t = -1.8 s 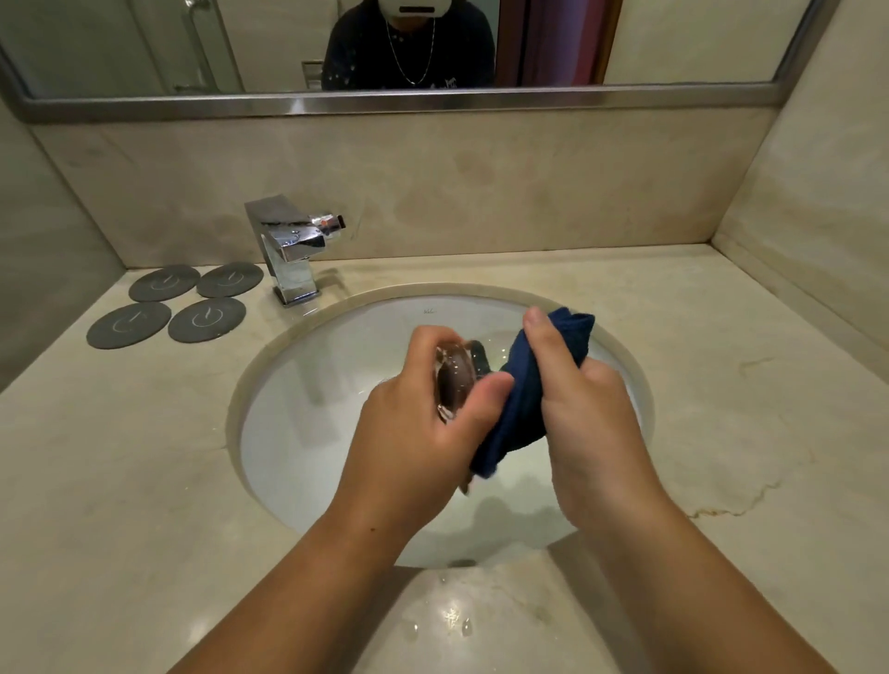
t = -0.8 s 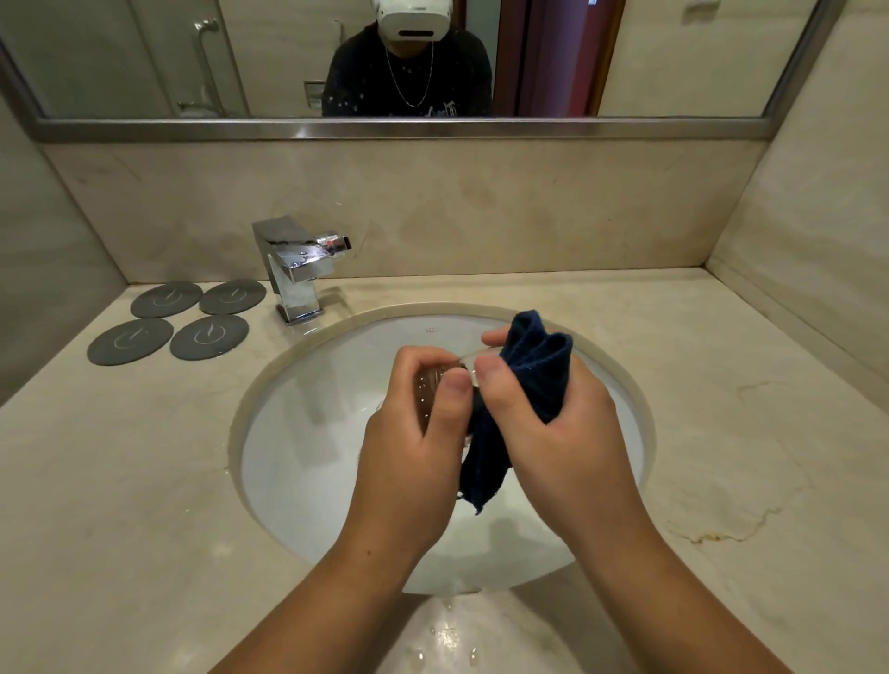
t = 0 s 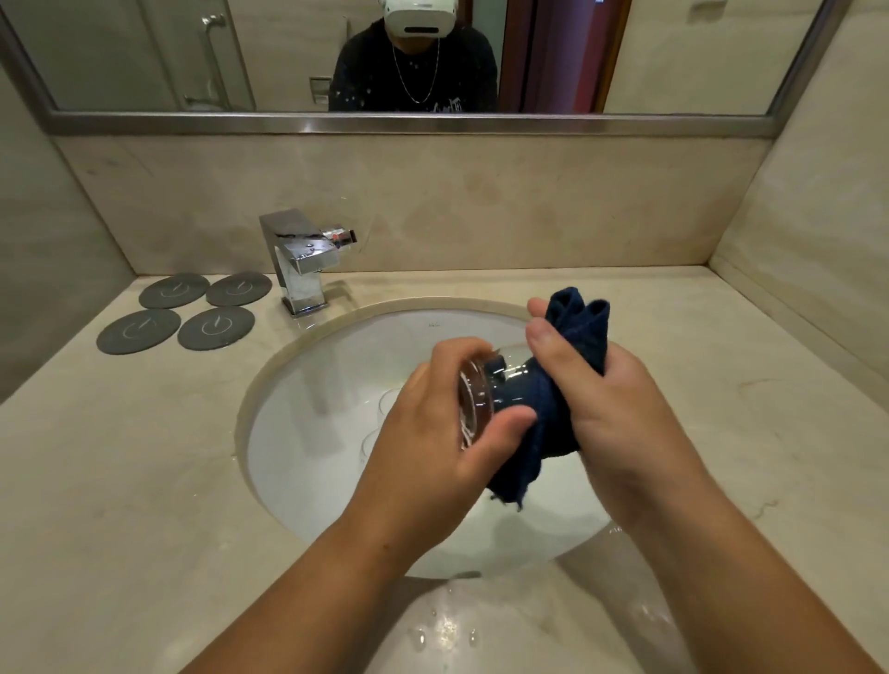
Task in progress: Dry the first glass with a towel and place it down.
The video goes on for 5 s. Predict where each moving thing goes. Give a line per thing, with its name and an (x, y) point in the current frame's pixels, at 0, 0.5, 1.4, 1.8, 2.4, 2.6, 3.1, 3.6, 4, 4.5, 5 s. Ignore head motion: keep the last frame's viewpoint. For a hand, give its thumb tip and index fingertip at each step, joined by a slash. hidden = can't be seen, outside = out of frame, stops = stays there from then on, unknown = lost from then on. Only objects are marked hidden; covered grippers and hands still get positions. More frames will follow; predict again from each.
dark blue towel: (553, 389) (550, 395) (572, 397) (563, 393) (567, 403) (567, 402) (568, 394) (571, 399) (581, 400) (584, 393) (614, 389)
clear drinking glass: (500, 392) (494, 395) (517, 399) (504, 398) (509, 401) (518, 402) (509, 390) (517, 402) (527, 403) (530, 401) (512, 379)
left hand: (528, 400)/(498, 359) (503, 369)/(498, 365) (541, 444)/(521, 360) (503, 380)/(503, 389) (516, 390)/(511, 393) (538, 452)/(525, 368) (523, 403)/(515, 383) (511, 389)/(520, 401) (542, 453)/(537, 359) (546, 456)/(537, 353) (506, 376)/(495, 351)
right hand: (532, 322)/(515, 330) (530, 337)/(521, 361) (555, 337)/(539, 352) (537, 359)/(561, 291) (544, 341)/(561, 292) (544, 333)/(535, 349) (542, 341)/(561, 291) (552, 342)/(575, 278) (558, 335)/(556, 326) (567, 325)/(556, 330) (668, 304)/(670, 262)

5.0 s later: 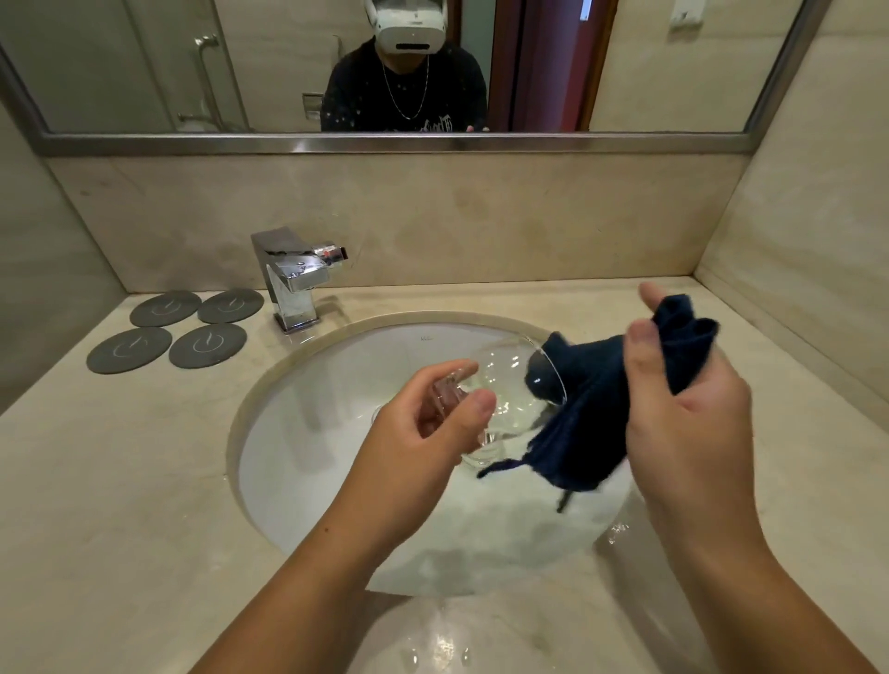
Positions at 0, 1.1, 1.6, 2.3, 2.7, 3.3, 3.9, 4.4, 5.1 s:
dark blue towel: (600, 403) (587, 477) (462, 497) (321, 457) (279, 415) (289, 403) (301, 405) stops
clear drinking glass: (500, 395) (475, 376) (373, 377) (162, 349) (129, 296) (142, 278) (147, 282) (130, 277) (123, 262)
left hand: (494, 392)/(483, 367) (496, 402)/(465, 347) (400, 442)/(371, 322) (191, 365)/(143, 309) (160, 305)/(108, 268) (173, 281)/(120, 256) (176, 287)/(122, 264) (165, 273)/(107, 248) (165, 267)/(113, 249)
right hand: (649, 320)/(651, 279) (573, 371)/(566, 344) (403, 419)/(412, 365) (272, 377)/(274, 340) (228, 355)/(231, 337) (246, 350)/(247, 339) (261, 346)/(263, 339) (264, 342)/(260, 326) (267, 344)/(259, 321)

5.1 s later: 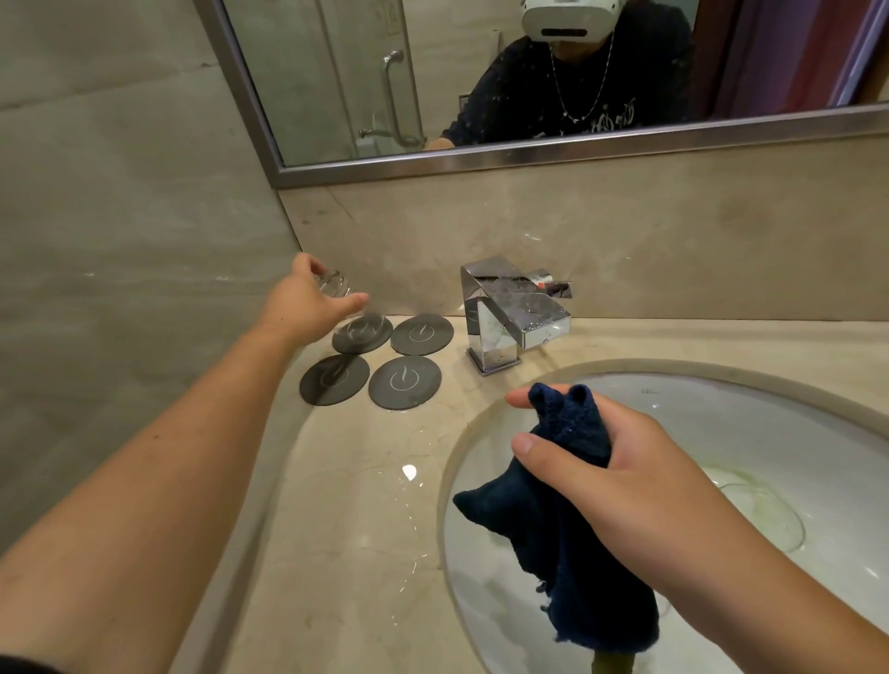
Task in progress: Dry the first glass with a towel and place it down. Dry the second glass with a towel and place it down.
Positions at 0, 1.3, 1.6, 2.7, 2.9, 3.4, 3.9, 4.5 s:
dark blue towel: (569, 531) (561, 527) (560, 524) (855, 631) outside (857, 613) outside outside
clear drinking glass: (333, 289) (355, 305) (357, 305) (359, 314) stops
clear drinking glass: (627, 628) (627, 628) (627, 628) (627, 628) (627, 628) (633, 622) (763, 605) (782, 621)
left hand: (368, 295)/(325, 276) (379, 301)/(335, 281) (382, 300)/(337, 278) (556, 404)/(564, 396) (673, 563)/(622, 487) (671, 654)/(593, 546) (819, 651)/(736, 509) (845, 654)/(722, 464)
right hand: (517, 434)/(506, 400) (513, 434)/(504, 402) (508, 433)/(504, 405) (880, 507)/(841, 437) outside outside/(844, 530) outside (855, 561)/(788, 573)

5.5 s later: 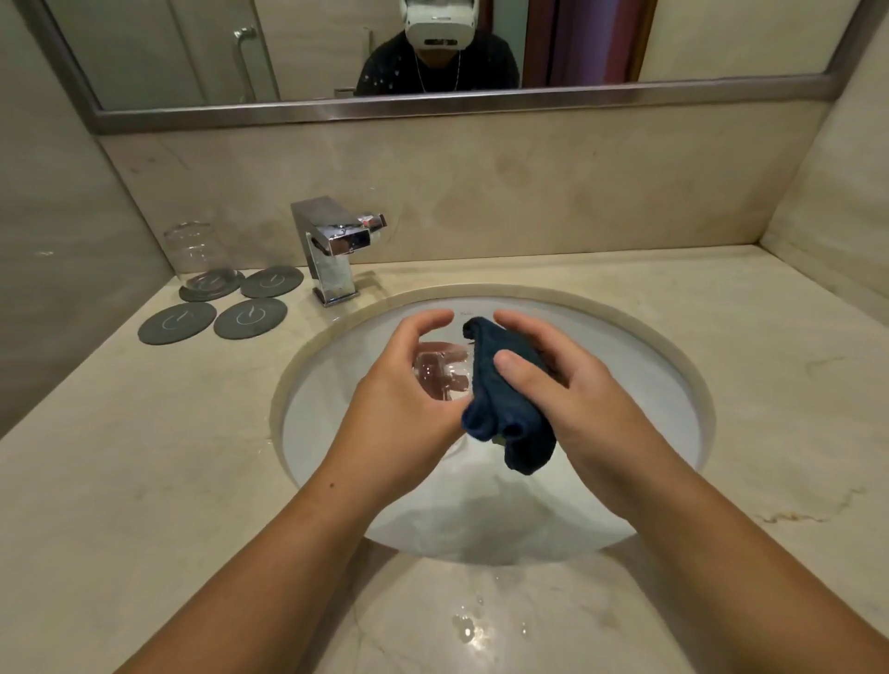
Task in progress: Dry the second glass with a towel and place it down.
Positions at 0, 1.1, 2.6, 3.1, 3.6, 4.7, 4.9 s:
dark blue towel: (507, 396) (542, 419) (545, 377) (544, 378) (554, 386) (551, 373) (554, 369)
clear drinking glass: (451, 375) (488, 380) (497, 357) (498, 362) (503, 376) (504, 359) (505, 353)
left hand: (501, 398)/(460, 312) (521, 411)/(484, 304) (485, 372)/(492, 354) (495, 381)/(487, 326) (507, 431)/(506, 334) (484, 359)/(493, 373) (501, 391)/(492, 329)
right hand: (497, 353)/(492, 310) (533, 332)/(506, 352) (505, 385)/(526, 305) (492, 383)/(526, 313) (503, 369)/(529, 311) (507, 382)/(541, 302) (495, 378)/(541, 294)

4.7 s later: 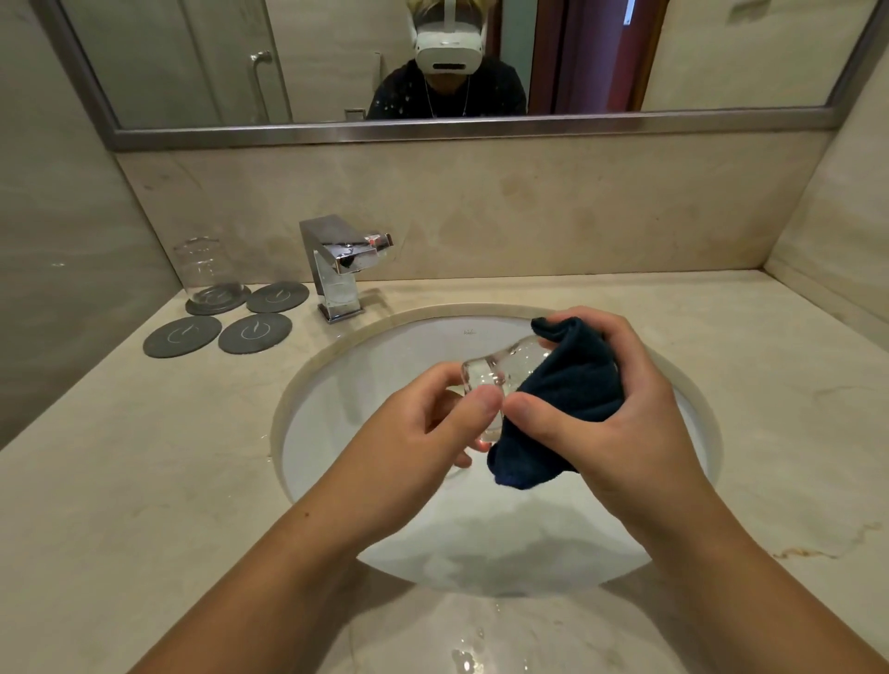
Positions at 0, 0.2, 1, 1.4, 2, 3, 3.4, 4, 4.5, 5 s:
dark blue towel: (556, 400) (559, 396) (579, 417) (601, 400) (571, 404) (570, 466) (583, 465) (585, 474) (574, 469) (557, 449)
clear drinking glass: (508, 384) (510, 378) (523, 405) (504, 352) (509, 375) (516, 416) (520, 408) (521, 423) (511, 420) (504, 418)
left hand: (488, 384)/(497, 397) (505, 416)/(496, 352) (518, 455)/(525, 359) (470, 388)/(468, 326) (468, 372)/(473, 347) (479, 379)/(491, 394) (478, 407)/(485, 350) (506, 454)/(498, 376) (500, 435)/(498, 400) (469, 384)/(488, 395)
right hand: (511, 408)/(546, 327) (500, 403)/(546, 320) (587, 329)/(547, 341) (646, 346)/(580, 341) (580, 335)/(542, 356) (540, 492)/(513, 462) (540, 480)/(543, 455) (524, 439)/(512, 440) (516, 452)/(506, 444) (499, 459)/(513, 446)

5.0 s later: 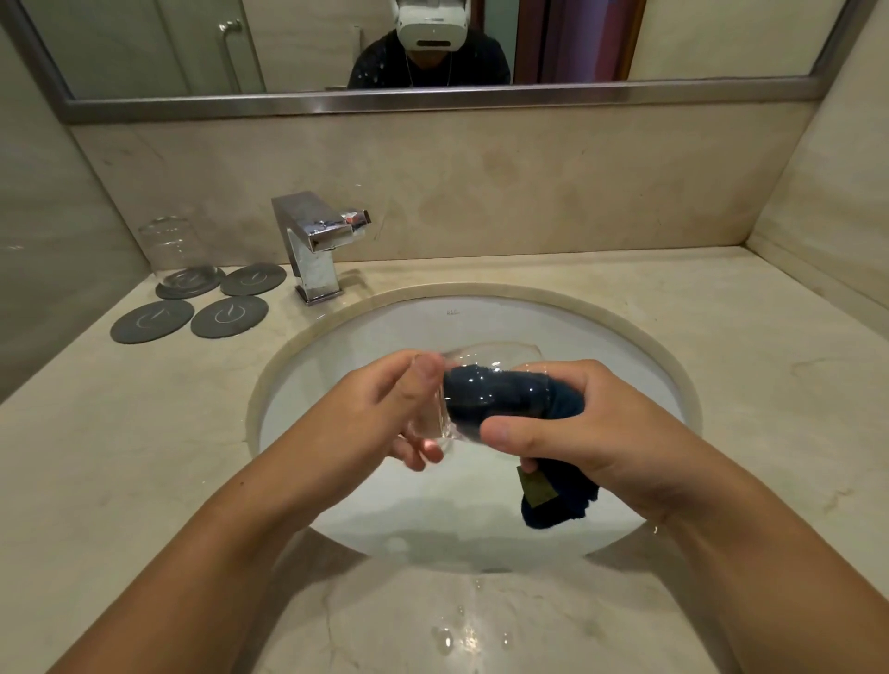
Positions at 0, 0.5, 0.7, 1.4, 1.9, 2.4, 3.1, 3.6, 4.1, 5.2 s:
dark blue towel: (535, 424) (544, 409) (541, 387) (535, 402) (543, 410) (532, 397) (566, 443) (559, 435) (549, 423) (480, 354)
clear drinking glass: (482, 395) (489, 380) (477, 365) (483, 379) (493, 385) (480, 369) (509, 395) (503, 394) (498, 392) (449, 366)
left hand: (444, 359)/(468, 373) (468, 406)/(462, 338) (459, 384)/(454, 329) (482, 409)/(467, 335) (482, 410)/(471, 341) (456, 378)/(464, 351) (491, 441)/(483, 348) (478, 410)/(478, 350) (461, 376)/(481, 378) (459, 366)/(448, 338)
right hand: (476, 435)/(490, 423) (489, 428)/(479, 373) (504, 393)/(522, 331) (484, 432)/(487, 292) (473, 429)/(485, 300) (493, 408)/(516, 294) (522, 418)/(491, 410) (499, 408)/(486, 414) (502, 416)/(497, 412) (482, 364)/(456, 316)

